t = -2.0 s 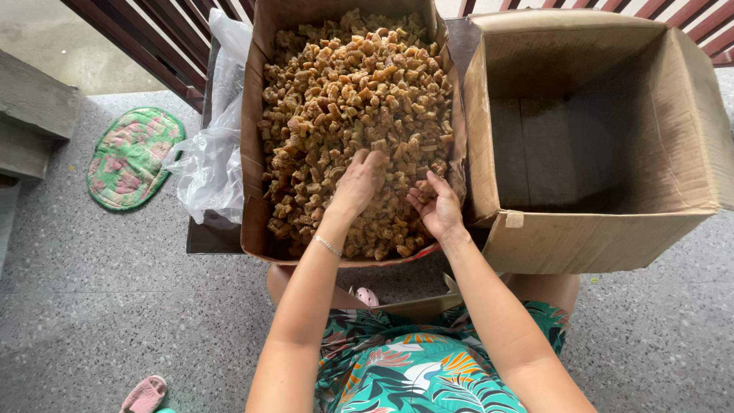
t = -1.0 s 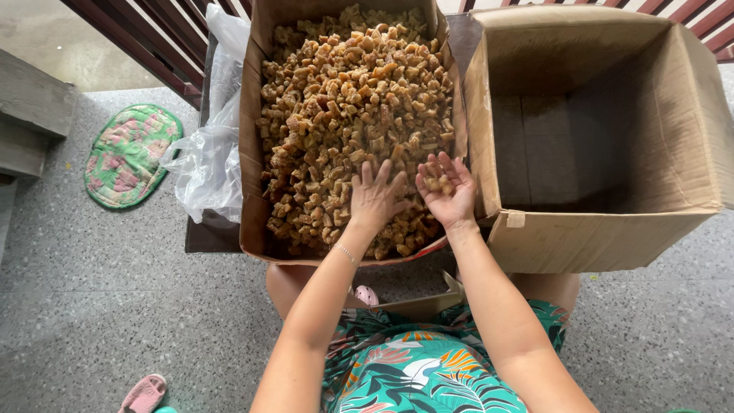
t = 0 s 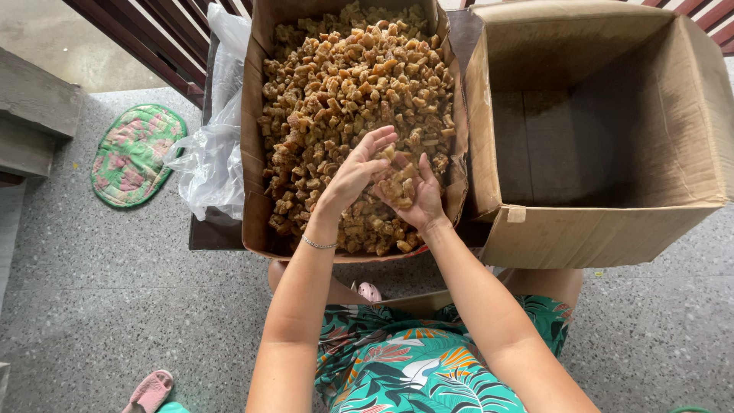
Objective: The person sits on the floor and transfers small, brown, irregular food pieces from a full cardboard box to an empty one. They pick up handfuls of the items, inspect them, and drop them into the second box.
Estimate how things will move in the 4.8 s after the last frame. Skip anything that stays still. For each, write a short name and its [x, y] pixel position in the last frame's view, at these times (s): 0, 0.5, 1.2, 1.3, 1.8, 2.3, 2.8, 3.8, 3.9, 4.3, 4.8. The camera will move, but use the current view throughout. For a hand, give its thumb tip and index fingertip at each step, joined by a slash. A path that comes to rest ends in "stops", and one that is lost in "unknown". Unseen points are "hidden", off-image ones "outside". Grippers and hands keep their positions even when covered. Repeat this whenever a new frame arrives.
handful of brown food pieces: [400, 184] [407, 182] [401, 193] [402, 194] [395, 189] [408, 188] [407, 185] [410, 178] [406, 182] [409, 185] [430, 161]
left hand: [387, 164]/[393, 127] [389, 182]/[393, 161] [385, 175]/[389, 160] [388, 179]/[392, 166] [394, 181]/[384, 155] [372, 171]/[387, 162] [394, 185]/[396, 149] [398, 152]/[405, 145] [396, 161]/[396, 151] [388, 161]/[393, 154] [363, 162]/[365, 150]
right hand: [425, 153]/[396, 153] [428, 155]/[407, 159] [411, 167]/[389, 174] [406, 169]/[394, 174] [400, 169]/[391, 168] [433, 159]/[398, 158] [429, 158]/[400, 158] [430, 153]/[407, 157] [414, 157]/[398, 156] [422, 158]/[404, 158] [450, 127]/[421, 137]

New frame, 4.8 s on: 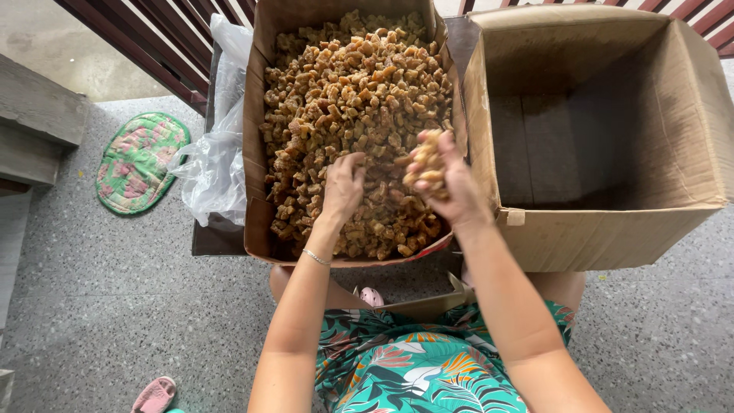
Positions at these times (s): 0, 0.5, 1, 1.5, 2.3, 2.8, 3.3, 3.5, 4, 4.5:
handful of brown food pieces: [428, 166] [530, 173] stops
left hand: [362, 167]/[364, 155] [419, 231]/[426, 182] [396, 223]/[402, 193] [384, 146]/[394, 142] [388, 172]/[391, 155] [388, 173]/[389, 173] [380, 165]/[386, 165] [382, 153]/[390, 150] [374, 153]/[374, 138] [402, 170]/[389, 136]
right hand: [447, 132]/[419, 142] [553, 118]/[566, 90] [427, 164]/[425, 155] [432, 151]/[400, 154] [439, 153]/[405, 148] [422, 161]/[398, 161] [427, 160]/[406, 165] [423, 164]/[400, 159] stops

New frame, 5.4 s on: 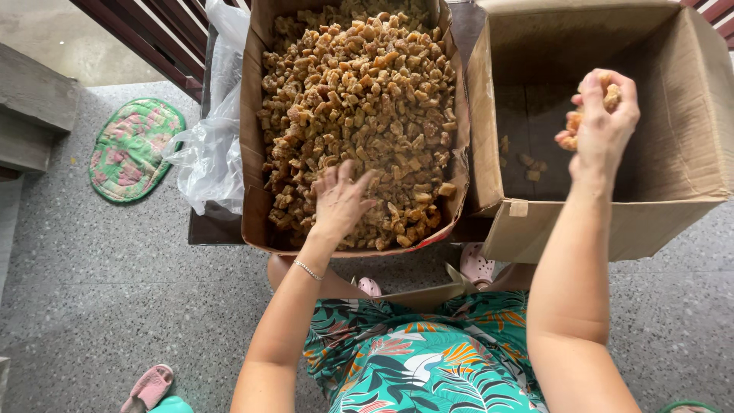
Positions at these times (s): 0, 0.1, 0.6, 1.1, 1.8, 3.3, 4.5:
handful of brown food pieces: [585, 117] [585, 124] [537, 138] hidden hidden hidden hidden
handful of brown food pieces: hidden hidden hidden hidden [422, 187] [409, 181] [401, 183]
left hand: [370, 206]/[372, 175] [378, 203]/[399, 189] [389, 176]/[393, 176] [397, 184]/[395, 182] [356, 203]/[348, 166] [384, 159]/[402, 149] [387, 159]/[394, 159]
right hand: [589, 77]/[590, 78] [578, 97]/[598, 79] [434, 150]/[427, 145] [401, 176]/[398, 183] [425, 163]/[425, 171] [433, 148]/[399, 153] [402, 164]/[394, 165]

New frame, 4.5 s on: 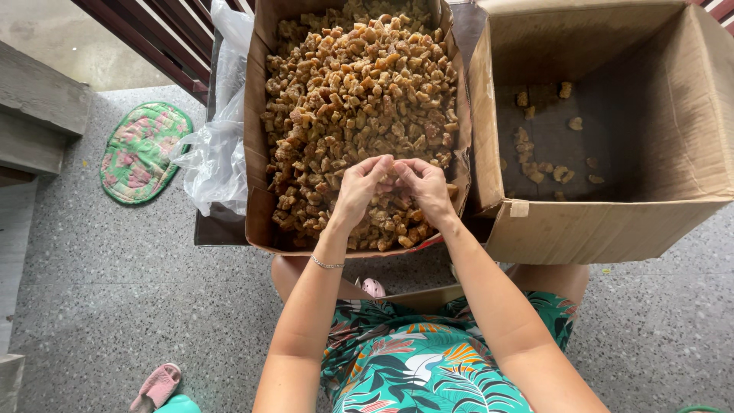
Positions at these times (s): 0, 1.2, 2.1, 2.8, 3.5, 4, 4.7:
handful of brown food pieces: [400, 184] [416, 181] [447, 167] [422, 171] [417, 173] [434, 167] [534, 160]
left hand: [386, 160]/[394, 160] [404, 171]/[409, 162] [382, 149]/[376, 134] [409, 145]/[420, 148] [397, 125]/[420, 130] [348, 132]/[355, 124] [389, 162]/[351, 118]
right hand: [401, 165]/[394, 166] [425, 155]/[410, 155] [463, 147]/[454, 144] [451, 148]/[419, 144] [447, 146]/[412, 139] [458, 129]/[433, 140] [561, 108]/[574, 100]

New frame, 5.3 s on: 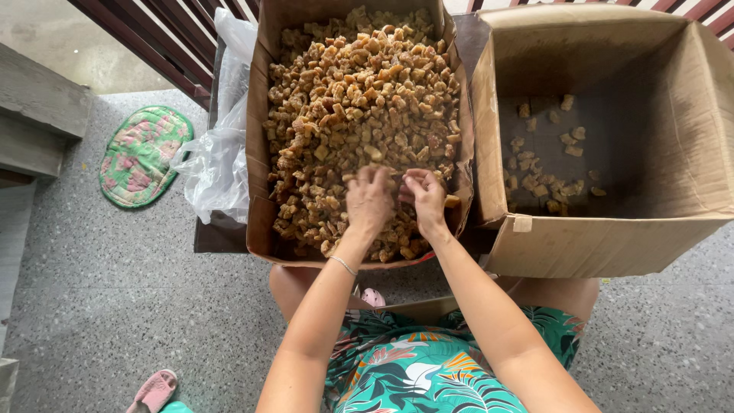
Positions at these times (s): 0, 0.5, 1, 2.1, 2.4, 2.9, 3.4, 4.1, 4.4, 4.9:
handful of brown food pieces: hidden [411, 173] [418, 183] [409, 188] [400, 187] [408, 190] [406, 194] [421, 184] stops
left hand: [388, 182]/[388, 169] [387, 151]/[401, 145] [388, 173]/[384, 159] [376, 169]/[388, 171] [383, 167]/[390, 168] [369, 164]/[382, 162] [393, 164]/[389, 165] [409, 204]/[406, 193] [413, 213]/[404, 185] [373, 184]/[400, 188]
right hand: [409, 180]/[406, 175] [441, 157]/[410, 159] [430, 166]/[416, 157] [420, 176]/[405, 172] [396, 181]/[391, 174] [414, 176]/[400, 183] [430, 164]/[392, 176] [431, 169]/[415, 156] [433, 166]/[417, 154] [437, 171]/[424, 161]

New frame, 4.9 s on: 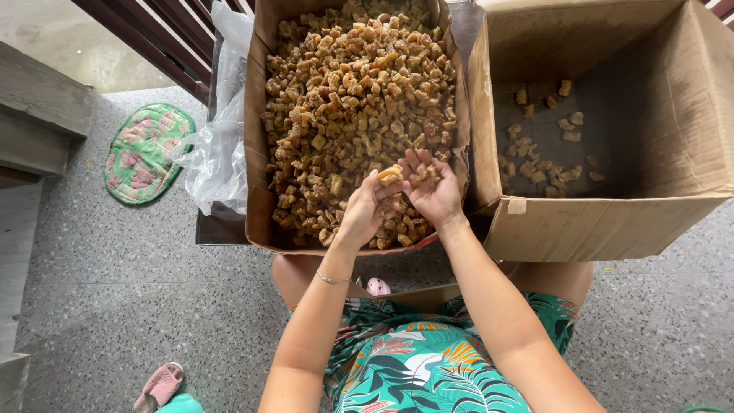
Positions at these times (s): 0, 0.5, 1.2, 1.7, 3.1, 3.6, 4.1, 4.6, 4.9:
handful of brown food pieces: [420, 174] [418, 184] [410, 191] [409, 189] [410, 186] [414, 184] [421, 185] [405, 187] [408, 187]
left hand: [371, 172]/[398, 176] [382, 164]/[391, 148] [377, 165]/[384, 148] [377, 157]/[385, 158] [394, 177]/[390, 153] [394, 221]/[380, 182] [363, 162]/[381, 168] [384, 159]/[399, 169] [404, 146]/[408, 150]
right hand: [436, 159]/[422, 149] [436, 152]/[417, 157] [401, 176]/[393, 168] [409, 167]/[397, 169] [406, 174]/[399, 160] [411, 172]/[406, 159] [426, 165]/[418, 151] [428, 154]/[398, 158] [429, 154]/[397, 161]

